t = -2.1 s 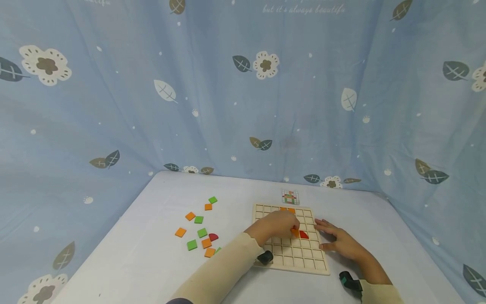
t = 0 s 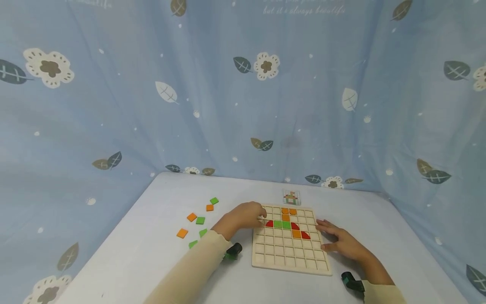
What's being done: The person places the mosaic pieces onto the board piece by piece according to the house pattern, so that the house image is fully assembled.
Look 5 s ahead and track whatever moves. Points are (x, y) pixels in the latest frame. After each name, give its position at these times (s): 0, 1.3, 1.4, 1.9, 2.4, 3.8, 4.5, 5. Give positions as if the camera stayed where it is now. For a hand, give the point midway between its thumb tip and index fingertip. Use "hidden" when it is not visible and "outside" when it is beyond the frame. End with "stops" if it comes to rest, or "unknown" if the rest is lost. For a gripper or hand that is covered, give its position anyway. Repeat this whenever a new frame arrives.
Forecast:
orange square tile: (210, 208) hidden hidden (209, 207) (210, 207) (242, 216) (259, 217) (269, 220)
left hand: (263, 224) (216, 211) (214, 210) (209, 210) (208, 211) (240, 218) (260, 221) (270, 224)

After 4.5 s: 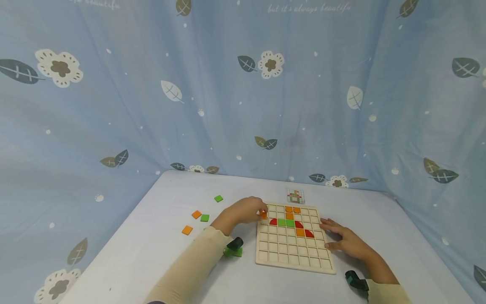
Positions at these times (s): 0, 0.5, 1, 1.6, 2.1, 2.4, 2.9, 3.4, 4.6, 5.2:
orange square tile: (263, 215) (273, 218) (280, 220) (288, 224) (290, 227) (291, 228) stops
left hand: (263, 220) (274, 222) (282, 225) (290, 229) (291, 231) (292, 233) (293, 234) (294, 236) (255, 222) (232, 218)

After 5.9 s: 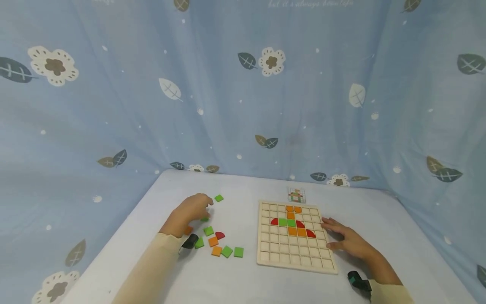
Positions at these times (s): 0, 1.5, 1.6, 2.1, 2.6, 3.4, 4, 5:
orange square tile: hidden (201, 210) (204, 210) (221, 214) (232, 215) (258, 218) (271, 223) (282, 226)
left hand: (207, 213) (198, 214) (201, 214) (219, 218) (230, 219) (257, 223) (271, 229) (281, 232)

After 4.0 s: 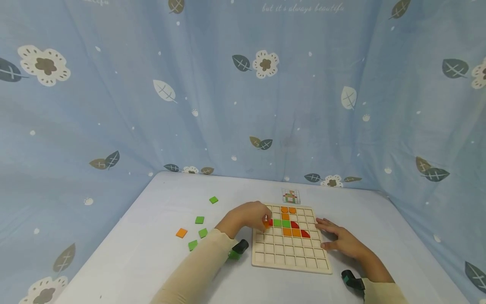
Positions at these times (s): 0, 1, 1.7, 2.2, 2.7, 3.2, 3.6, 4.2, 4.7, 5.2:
orange square tile: (266, 224) (277, 227) stops
left hand: (266, 230) (276, 233) (279, 233) (279, 233) (279, 234) (270, 232) (259, 233) (238, 235) (219, 239) (208, 245)

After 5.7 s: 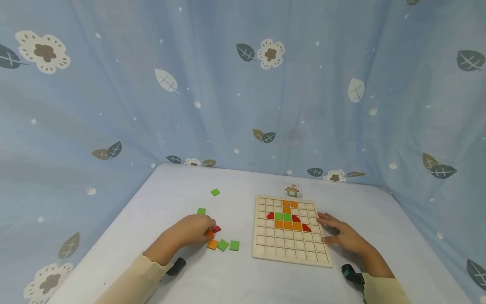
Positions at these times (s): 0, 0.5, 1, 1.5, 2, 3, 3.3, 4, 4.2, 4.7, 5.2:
orange square tile: (210, 234) (210, 234) (215, 227) (226, 223) (236, 222) (253, 221) (257, 221) (264, 222) (266, 222) (269, 223) (271, 222)
left hand: (208, 239) (206, 240) (212, 233) (224, 229) (233, 227) (252, 226) (256, 226) (262, 227) (264, 227) (268, 227) (271, 226)

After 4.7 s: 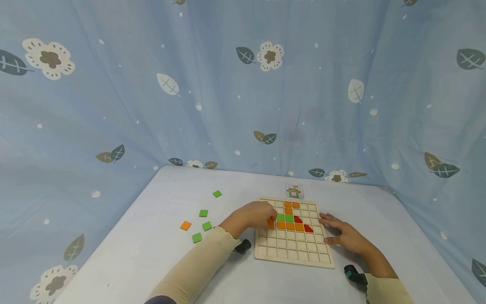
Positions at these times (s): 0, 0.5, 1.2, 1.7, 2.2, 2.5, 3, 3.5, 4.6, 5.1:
left hand: (270, 227) (272, 227) (272, 228) (272, 228) (271, 228) (270, 228) (259, 225) (243, 223) (218, 233) (221, 235)

